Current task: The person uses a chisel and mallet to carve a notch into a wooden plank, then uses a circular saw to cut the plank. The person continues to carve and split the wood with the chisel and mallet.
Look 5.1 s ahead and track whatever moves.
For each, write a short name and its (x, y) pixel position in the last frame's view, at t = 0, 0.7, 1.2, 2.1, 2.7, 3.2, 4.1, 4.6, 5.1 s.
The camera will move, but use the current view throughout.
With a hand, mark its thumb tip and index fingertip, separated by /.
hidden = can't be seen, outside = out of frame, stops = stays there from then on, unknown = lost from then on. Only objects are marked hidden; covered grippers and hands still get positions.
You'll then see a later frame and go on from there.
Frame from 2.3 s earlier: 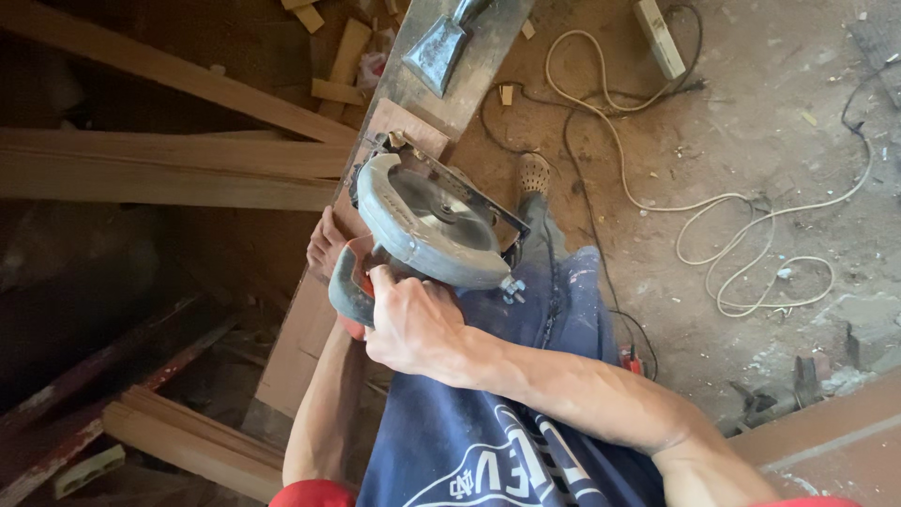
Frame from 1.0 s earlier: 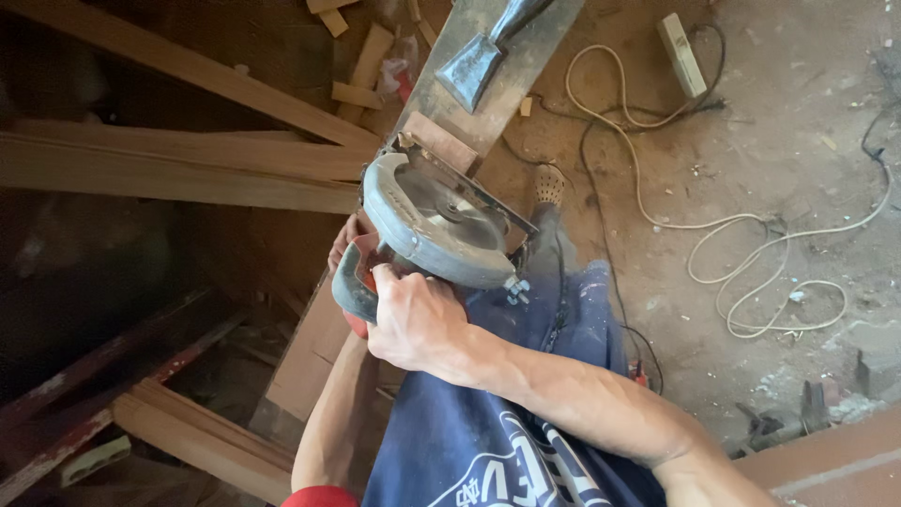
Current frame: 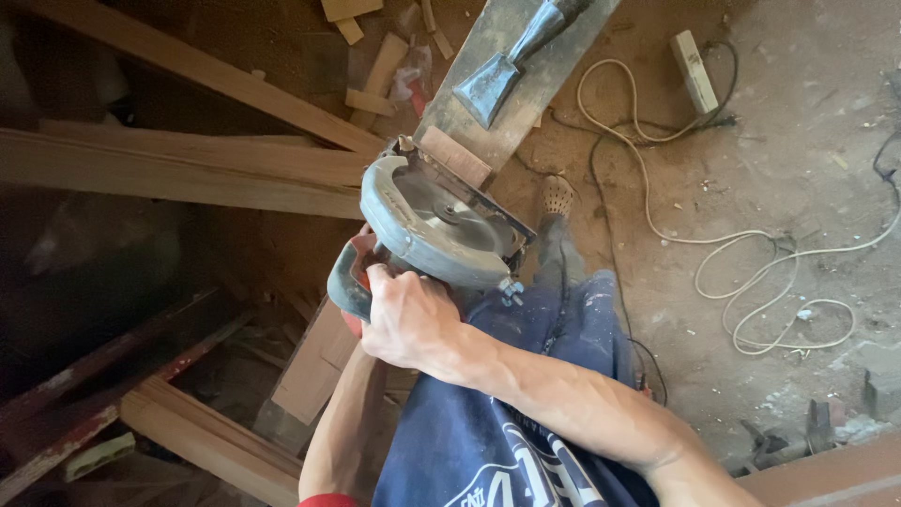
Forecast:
red and grey circular saw: (425, 228) (402, 214) (370, 245) (539, 287) (559, 294) (560, 319) (493, 269) (477, 256) (463, 245)
reddish wooden plank: (338, 321) (335, 322) (338, 338) (346, 327) (289, 336) (339, 329) (380, 261) (374, 271) (371, 270)
left hand: (418, 263)/(371, 233) (428, 266)/(369, 235) (423, 254)/(358, 226) (307, 326)/(311, 376) (248, 312)/(165, 364) (385, 314)/(368, 254) (417, 248)/(368, 222) (413, 247)/(375, 223) (418, 246)/(381, 225)
right hand: (353, 312)/(376, 285) (326, 294)/(350, 261) (358, 303)/(355, 247) (542, 322)/(540, 269) (573, 336)/(579, 296) (554, 364)/(558, 308) (438, 356)/(450, 320) (412, 345)/(434, 308) (395, 334)/(422, 301)

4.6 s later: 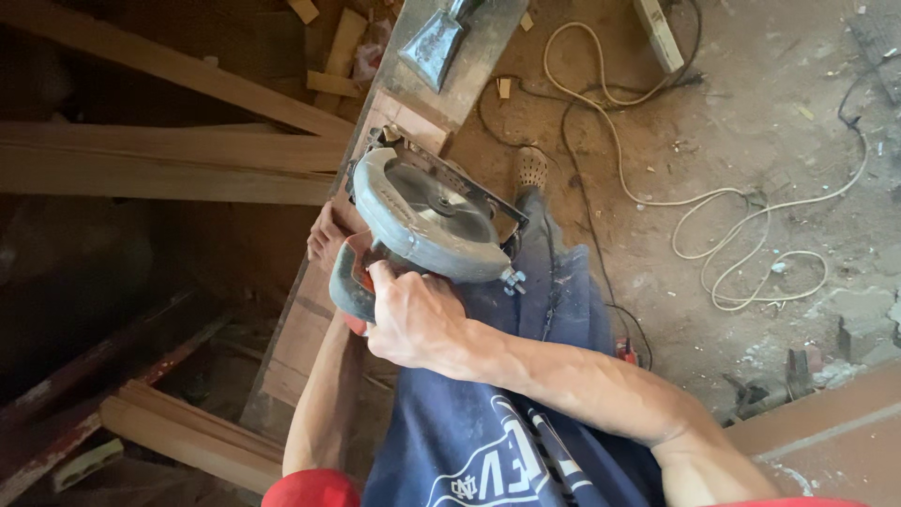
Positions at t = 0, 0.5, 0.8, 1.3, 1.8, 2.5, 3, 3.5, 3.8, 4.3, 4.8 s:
red and grey circular saw: (418, 225) (403, 215) (394, 210) (382, 200) (368, 191) (348, 183) (329, 181) (284, 183) (311, 216) (507, 216) (489, 250)
reddish wooden plank: (331, 253) (326, 252) (320, 254) (300, 309) (289, 315) (278, 319) (272, 319) (284, 309) (302, 316) (315, 300) (328, 307)
left hand: (370, 226)/(327, 204) (373, 224)/(331, 205) (371, 224)/(330, 212) (361, 229)/(330, 226) (350, 231)/(329, 228) (337, 231)/(327, 231) (325, 228)/(321, 229) (293, 205)/(284, 207) (380, 223)/(327, 202) (411, 130)/(328, 91) (377, 297)/(332, 233)
right hand: (357, 319)/(379, 281) (339, 309)/(367, 275) (332, 304)/(357, 274) (319, 291)/(343, 261) (314, 282)/(327, 249) (296, 271)/(304, 230) (268, 270)/(287, 245) (239, 252)/(253, 218) (328, 271)/(323, 208) (502, 257)/(504, 200) (500, 283)/(496, 237)

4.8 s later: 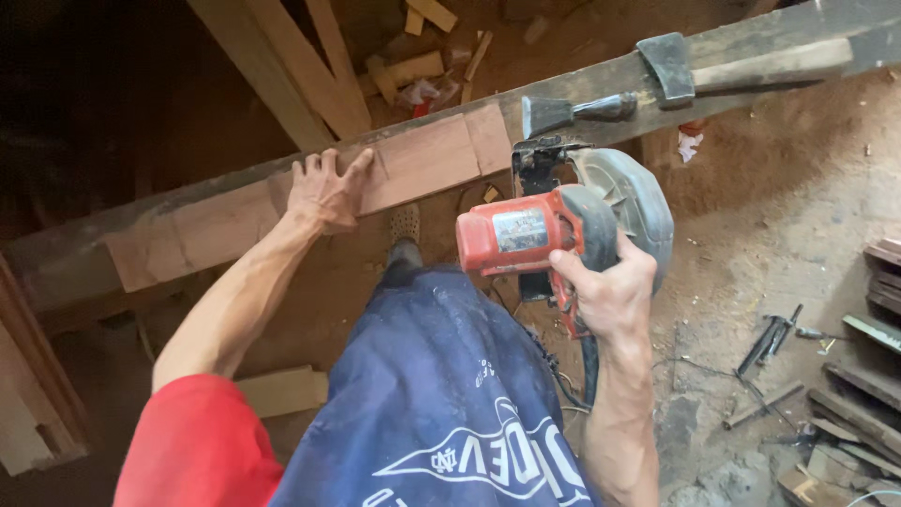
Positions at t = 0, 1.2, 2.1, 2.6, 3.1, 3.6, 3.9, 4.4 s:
red and grey circular saw: (566, 228) (508, 222) (514, 206) (512, 194) (508, 183) (503, 170) (500, 164) (500, 154)
reddish wooden plank: (303, 200) (345, 184) (330, 175) (321, 175) (320, 182) (292, 200) (283, 207) (288, 207)
left hand: (351, 229)/(368, 151) (422, 197)/(387, 128) (405, 188)/(382, 135) (405, 190)/(385, 138) (409, 174)/(396, 139) (410, 169)/(399, 135) (417, 166)/(404, 129) (430, 158)/(412, 117)
right hand: (558, 254)/(573, 225) (445, 257)/(461, 239) (448, 230)/(463, 223) (447, 217)/(462, 214) (436, 204)/(457, 198) (437, 191)/(452, 185) (435, 183)/(449, 181) (432, 170)/(448, 172)

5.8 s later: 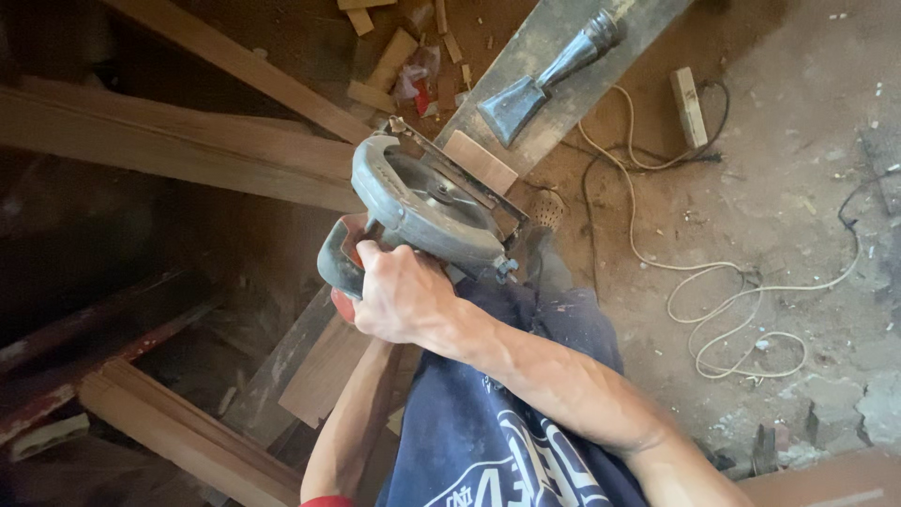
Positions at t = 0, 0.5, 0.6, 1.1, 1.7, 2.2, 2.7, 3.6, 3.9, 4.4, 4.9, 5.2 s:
red and grey circular saw: (418, 218) (453, 238) (507, 255) (683, 308) (517, 419) (486, 373) (460, 314) (471, 290) stops
reddish wooden plank: (345, 338) (356, 319) (363, 311) (362, 315) (362, 315) (362, 315) (362, 315) (362, 315) (362, 315) (362, 315) (370, 309) (355, 311)
wide steel chisel: (539, 85) (539, 85) (539, 85) (539, 85) (539, 85) (539, 85) (539, 85) (539, 85) (539, 85) (532, 89) (507, 108) (395, 164)
left hand: (419, 235)/(353, 225) (425, 235)/(369, 212) (441, 227)/(389, 195) (407, 159)/(316, 174) (485, 383)/(482, 381) (582, 413)/(584, 412) (567, 349)/(568, 348) (527, 369)/(522, 365) (537, 386)/(528, 380) (500, 259)/(460, 244) (530, 152)/(442, 126) (411, 129)/(386, 137)
right hand: (344, 296)/(369, 266) (448, 324)/(446, 263) (498, 333)/(502, 278) (668, 360)/(679, 327) (548, 467)/(516, 434) (508, 395)/(492, 385) (490, 328)/(476, 324) (512, 327)/(493, 317) (501, 330)/(485, 313) (589, 74)/(547, 48) (522, 108)/(508, 82) (409, 175)/(364, 131)

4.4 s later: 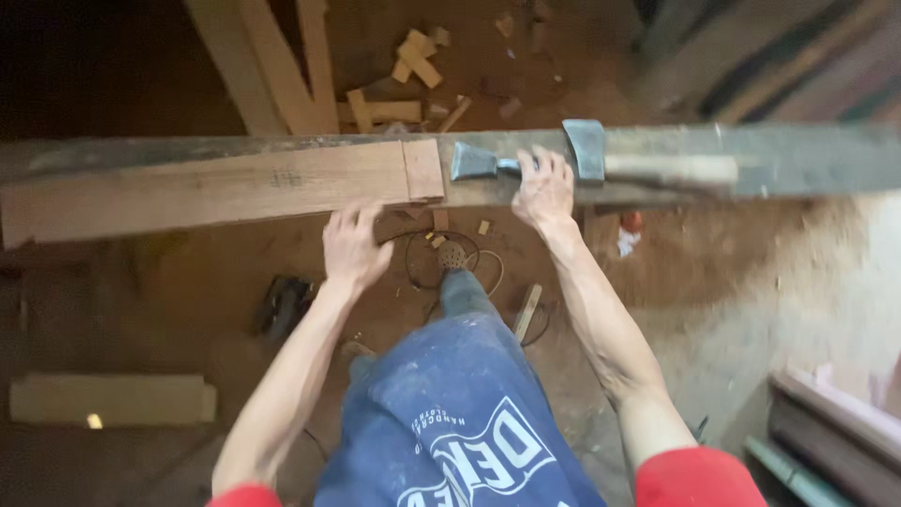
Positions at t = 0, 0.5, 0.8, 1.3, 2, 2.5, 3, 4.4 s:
reddish wooden plank: (225, 190) (243, 190) (220, 184) (220, 184) (220, 184) (220, 184) (220, 184) (179, 183)
wide steel chisel: (500, 163) (498, 136) (409, 99) (400, 102) (395, 109) (394, 122) (392, 133) (384, 99)
left hand: (387, 245)/(376, 203) (478, 183)/(452, 114) (441, 90)/(423, 79) (420, 78)/(410, 75) (415, 100)/(408, 92) (417, 122)/(410, 119) (410, 123)/(405, 122) (347, 100)/(286, 106)
right hand: (531, 185)/(525, 150) (506, 141)/(510, 123) (447, 80)/(444, 39) (415, 46)/(418, 24) outside (291, 100)/(287, 60) (248, 37)/outside (366, 119)/(363, 100)

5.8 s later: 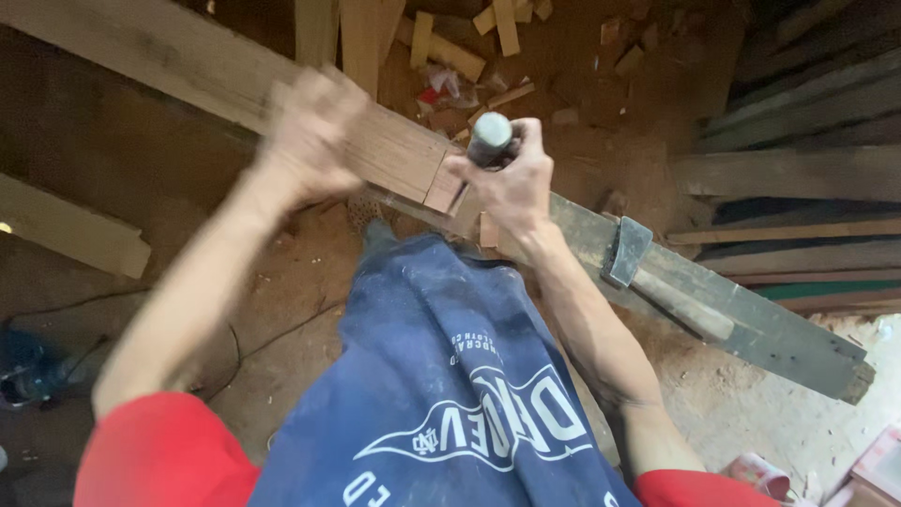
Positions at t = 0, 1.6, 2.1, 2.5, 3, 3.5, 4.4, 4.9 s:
reddish wooden plank: (239, 82) (264, 102) (264, 102) (264, 102) (237, 91) (273, 128) (290, 133) (278, 129)
wide steel chisel: (479, 158) (430, 158) (441, 183) (511, 222) (519, 208) (501, 197) (478, 209) (480, 216)
left hand: (355, 183)/(362, 94) (451, 156)/(447, 156) (434, 128)/(436, 124) (544, 265)/(541, 244) (415, 112)/(315, 107) (410, 141)/(320, 120) (362, 121)/(248, 107) (368, 134)/(261, 115)

